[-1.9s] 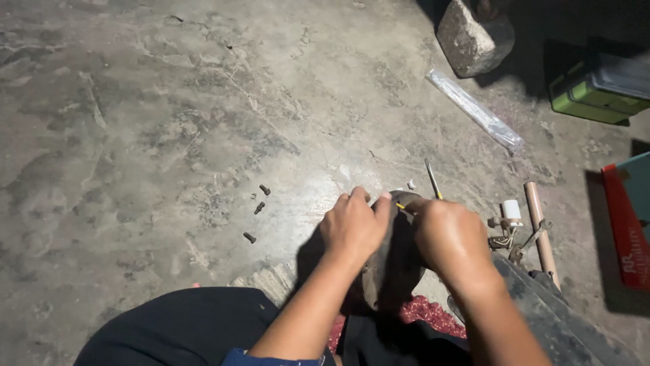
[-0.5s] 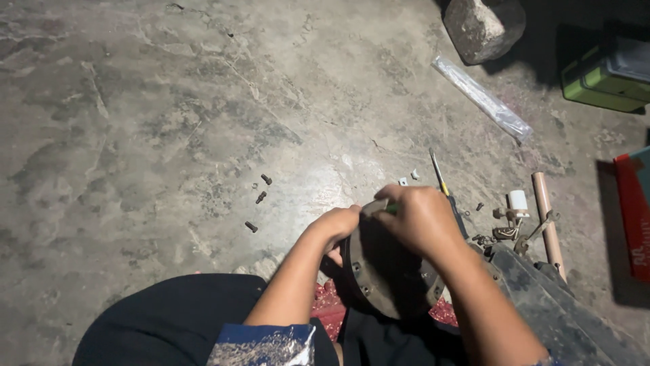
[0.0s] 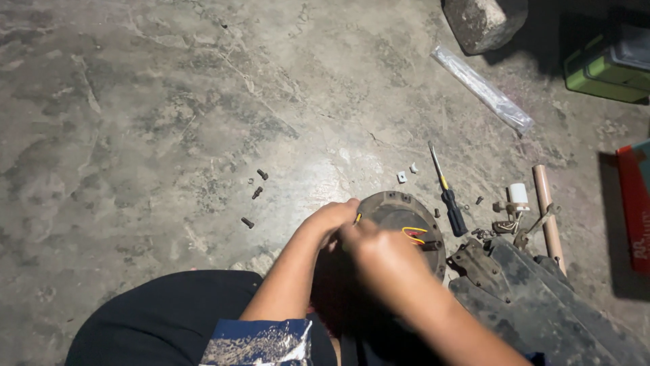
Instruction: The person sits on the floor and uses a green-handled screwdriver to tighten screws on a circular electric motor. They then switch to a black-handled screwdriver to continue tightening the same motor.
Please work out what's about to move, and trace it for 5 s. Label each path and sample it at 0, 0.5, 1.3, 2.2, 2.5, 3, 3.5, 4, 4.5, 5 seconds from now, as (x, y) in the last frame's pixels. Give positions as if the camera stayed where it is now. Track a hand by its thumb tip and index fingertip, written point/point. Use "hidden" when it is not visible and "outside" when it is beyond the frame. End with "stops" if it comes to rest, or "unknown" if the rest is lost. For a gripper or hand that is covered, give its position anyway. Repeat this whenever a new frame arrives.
round dark metal fan motor: (392, 247) (394, 253) (395, 252) (389, 252) (389, 248) (393, 249) (394, 258) (392, 257) (403, 257) (399, 262)
green-handled screwdriver: (361, 222) (399, 182) (409, 178) (407, 174) (398, 170) (413, 182) (400, 185) (404, 185) (367, 212) (386, 203)
left hand: (357, 200)/(359, 223) (356, 198)/(357, 223) (356, 196)/(358, 223) (359, 193)/(354, 224) (356, 193)/(351, 222) (368, 190)/(353, 215) (369, 219)/(342, 268) (357, 197)/(344, 205) (349, 232)/(347, 245) (336, 235)/(344, 243)
right hand: (366, 247)/(352, 231) (390, 179)/(401, 178) (403, 176)/(407, 179) (396, 177)/(399, 174) (390, 177)/(391, 174) (407, 192)/(410, 180) (395, 193)/(397, 186) (393, 194)/(401, 187) (365, 222)/(363, 213) (381, 208)/(391, 206)

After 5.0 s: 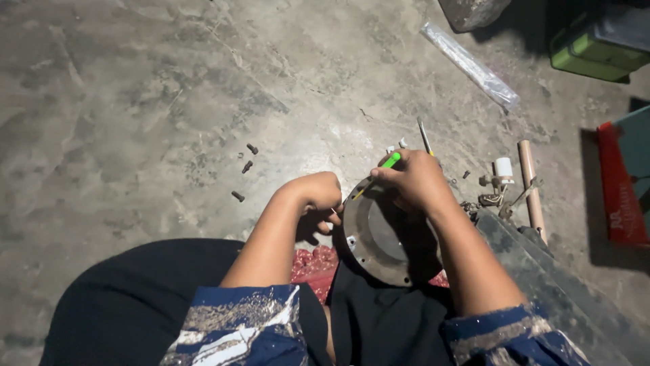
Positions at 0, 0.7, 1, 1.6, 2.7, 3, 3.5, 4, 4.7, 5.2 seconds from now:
round dark metal fan motor: (392, 230) (422, 205) (412, 191) (416, 192) (406, 193) stops
green-handled screwdriver: (380, 173) (412, 193) (415, 230) (375, 164) (376, 174) (372, 169) (400, 235) (400, 231) (403, 219) (401, 213)
left hand: (330, 204)/(338, 213) (379, 249)/(380, 248) (356, 192)/(365, 179) (354, 200)/(363, 202) (357, 177)/(367, 180) (354, 179)/(365, 178) (361, 179)/(363, 176) (362, 176)/(365, 182) (363, 175)/(366, 181) (368, 174)/(364, 180)
right hand: (375, 177)/(384, 176) (396, 198)/(412, 199) (404, 233)/(404, 222) (366, 172)/(378, 173) (369, 190)/(372, 177) (360, 185)/(369, 173) (401, 240)/(402, 230) (397, 241)/(396, 228) (396, 224)/(394, 211) (396, 219)/(395, 206)

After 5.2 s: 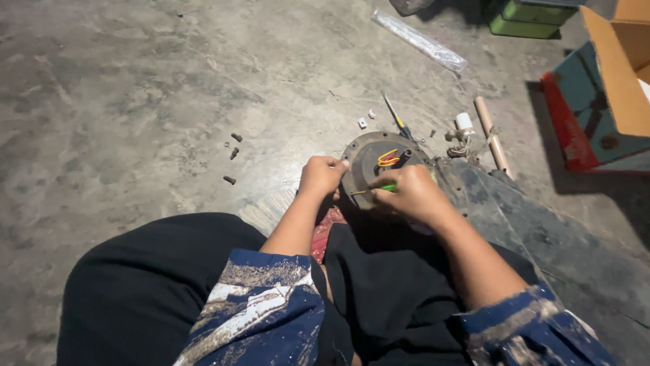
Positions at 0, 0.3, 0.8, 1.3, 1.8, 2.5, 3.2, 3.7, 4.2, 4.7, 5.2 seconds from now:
green-handled screwdriver: (379, 189) (376, 181) (367, 162) (374, 163) (372, 170) (384, 156) (367, 166) (369, 169) (375, 167) (374, 162) (373, 161)
left hand: (347, 162)/(344, 169) (346, 164)/(345, 168) (347, 166)/(342, 172) (349, 176)/(333, 180) (345, 169)/(329, 178) (344, 174)/(335, 183) (343, 174)/(330, 179) (345, 176)/(337, 186) (346, 177)/(336, 188) (345, 175)/(337, 182) (338, 165)/(333, 155)
right hand: (375, 195)/(373, 185) (371, 186)/(369, 184) (357, 173)/(361, 147) (367, 174)/(370, 166) (367, 179)/(366, 175) (380, 156)/(381, 151) (358, 169)/(363, 165) (359, 175)/(366, 173) (366, 175)/(370, 174) (366, 170)/(369, 170) (366, 165)/(368, 165)

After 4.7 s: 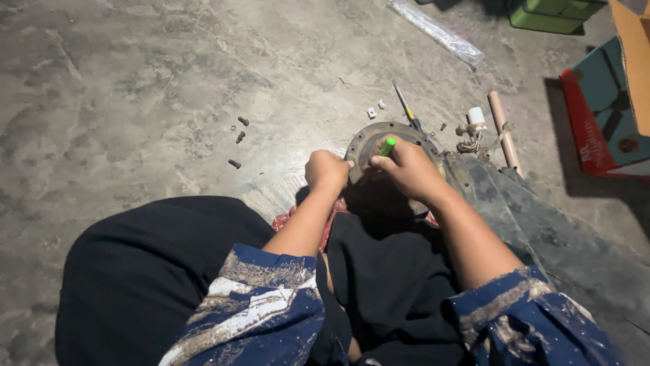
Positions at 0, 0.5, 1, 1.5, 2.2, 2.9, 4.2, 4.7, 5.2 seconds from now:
green-handled screwdriver: (383, 151) (381, 151) (373, 156) (369, 159) (369, 152) (371, 166) (375, 177) (372, 175) (379, 169)
left hand: (352, 164)/(344, 172) (346, 154)/(341, 144) (346, 155)/(342, 142) (345, 155)/(340, 146) (345, 154)/(342, 159) (348, 160)/(343, 165) (348, 173)/(341, 180) stops
right hand: (374, 159)/(378, 160) (374, 155)/(376, 155) (365, 164)/(365, 160) (364, 164)/(362, 158) (359, 161)/(363, 155) (361, 174)/(365, 165) (377, 190)/(368, 174) (360, 183)/(369, 173) (371, 173)/(385, 161)

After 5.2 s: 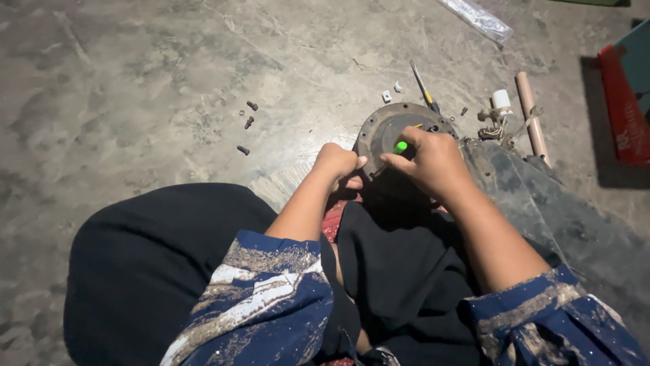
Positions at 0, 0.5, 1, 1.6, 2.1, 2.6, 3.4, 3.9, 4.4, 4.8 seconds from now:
green-handled screwdriver: (394, 154) (438, 120) (420, 136) (394, 148) (398, 151) (392, 148) (394, 155) (393, 155) stops
right hand: (386, 158)/(401, 145) (446, 103)/(453, 112) (419, 128)/(429, 132) (387, 151)/(405, 147) (395, 156)/(394, 148) (387, 156)/(390, 147) (391, 162)/(392, 151) (391, 161)/(390, 151) (384, 157)/(390, 147) (379, 154)/(398, 145)

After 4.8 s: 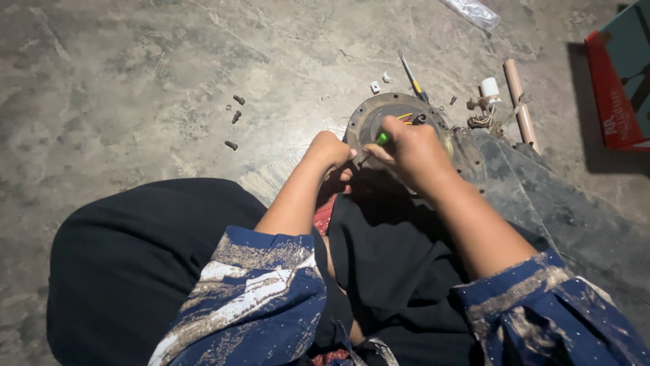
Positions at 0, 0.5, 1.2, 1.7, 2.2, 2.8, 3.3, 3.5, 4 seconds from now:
green-handled screwdriver: (377, 144) (380, 140) (376, 141) (377, 145) (382, 146) (370, 136) (372, 122) (376, 126) (367, 135)
left hand: (354, 151)/(347, 161) (356, 157)/(343, 163) (356, 156)/(348, 164) (360, 156)/(353, 162) (363, 169)/(363, 176) (349, 150)/(342, 150) (348, 157)/(354, 159) (346, 157)/(351, 161) (344, 150)/(352, 161)
right hand: (367, 147)/(386, 137) (371, 149)/(382, 134) (369, 148)/(380, 135) (372, 152)/(378, 137) (377, 161)/(382, 143) (362, 147)/(370, 132) (367, 127)/(371, 120) (370, 131)/(371, 122) (362, 138)/(361, 135)

